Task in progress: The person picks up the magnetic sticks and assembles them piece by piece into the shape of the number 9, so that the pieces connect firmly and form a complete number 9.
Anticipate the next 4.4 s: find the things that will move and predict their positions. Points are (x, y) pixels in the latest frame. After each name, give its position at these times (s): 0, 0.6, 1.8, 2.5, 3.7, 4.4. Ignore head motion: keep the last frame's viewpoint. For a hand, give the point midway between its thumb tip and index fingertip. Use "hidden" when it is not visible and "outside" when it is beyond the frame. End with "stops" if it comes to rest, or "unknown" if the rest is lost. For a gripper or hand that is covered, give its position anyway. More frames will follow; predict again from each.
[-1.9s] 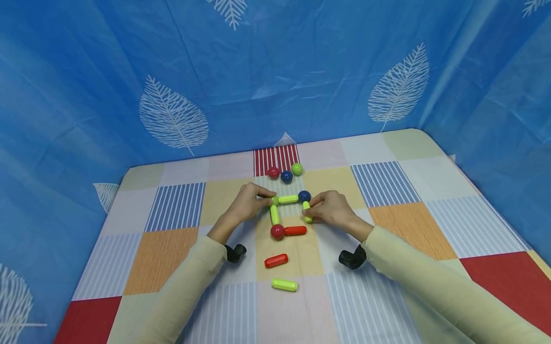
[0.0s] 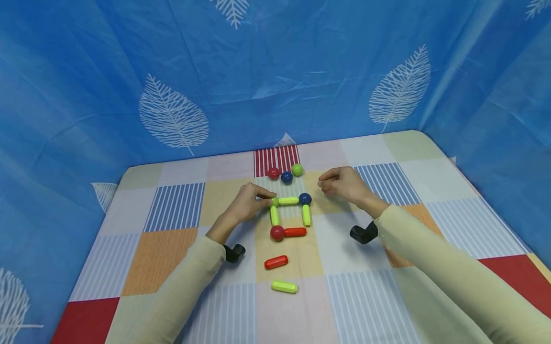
lime green magnetic ball: (297, 170) (297, 170) (337, 179) (336, 224) (313, 232) (312, 230)
left hand: (276, 199) (276, 200) (276, 200) (276, 200) (277, 199) (281, 233)
right hand: (322, 183) (305, 164) (337, 177) (336, 221) (313, 231) (311, 231)

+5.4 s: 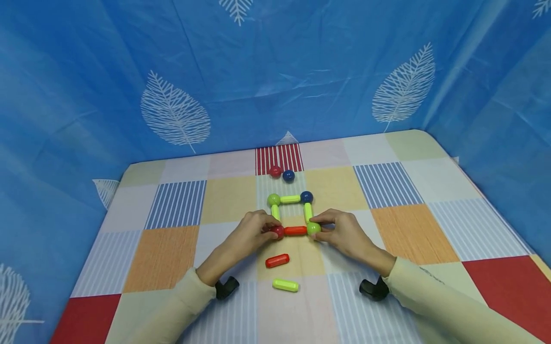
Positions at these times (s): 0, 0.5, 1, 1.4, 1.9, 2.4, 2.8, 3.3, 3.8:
left hand: (282, 234) (284, 234) (283, 233) (283, 233) (282, 232) (279, 197) stops
right hand: (312, 230) (310, 194) (305, 194) (306, 194) (305, 194) (306, 194) (306, 194) (306, 194) (290, 203)

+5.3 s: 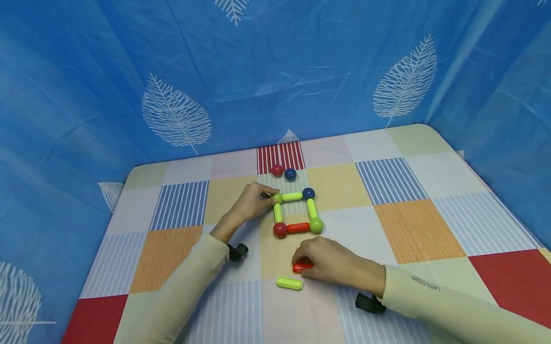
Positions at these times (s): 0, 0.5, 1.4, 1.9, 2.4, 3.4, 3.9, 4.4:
red magnetic stick: (303, 267) (325, 256) (329, 235) (327, 237) (324, 242) (320, 245) stops
right hand: (300, 272) (321, 260) (327, 237) (325, 239) (323, 241) (323, 243) (323, 242) (328, 213)

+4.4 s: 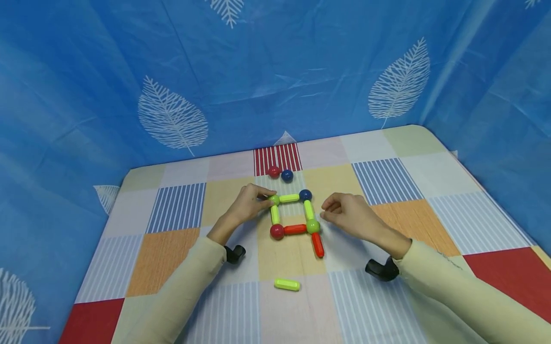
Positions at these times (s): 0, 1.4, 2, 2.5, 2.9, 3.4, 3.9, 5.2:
red magnetic ball: (274, 172) (274, 172) (273, 172) (249, 198) (253, 233) (298, 271) (325, 275) (326, 266)
left hand: (277, 198) (279, 184) (275, 170) (252, 197) (257, 234) (303, 272) (331, 280) (321, 275)
right hand: (324, 213) (303, 195) stops

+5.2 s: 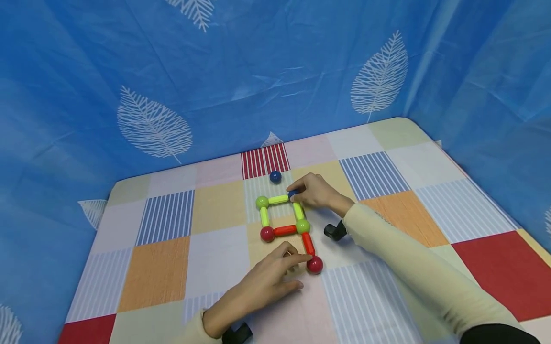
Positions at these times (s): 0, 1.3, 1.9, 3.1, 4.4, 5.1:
lime green magnetic stick: hidden (279, 284) (290, 269) stops
left hand: (310, 274) (287, 288) (297, 272) stops

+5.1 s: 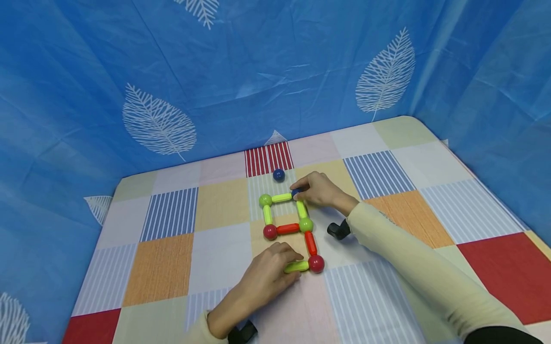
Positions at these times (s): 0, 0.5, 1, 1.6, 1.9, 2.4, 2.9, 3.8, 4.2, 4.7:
dark blue magnetic ball: (279, 175) (279, 175) (279, 175) (280, 176) (274, 176) (262, 179) (250, 186) (242, 216) (243, 231) (255, 252)
left hand: (302, 269) (295, 237) (279, 179) (285, 173) (281, 177) (269, 178) (257, 185) (248, 215) (250, 230) (263, 253)

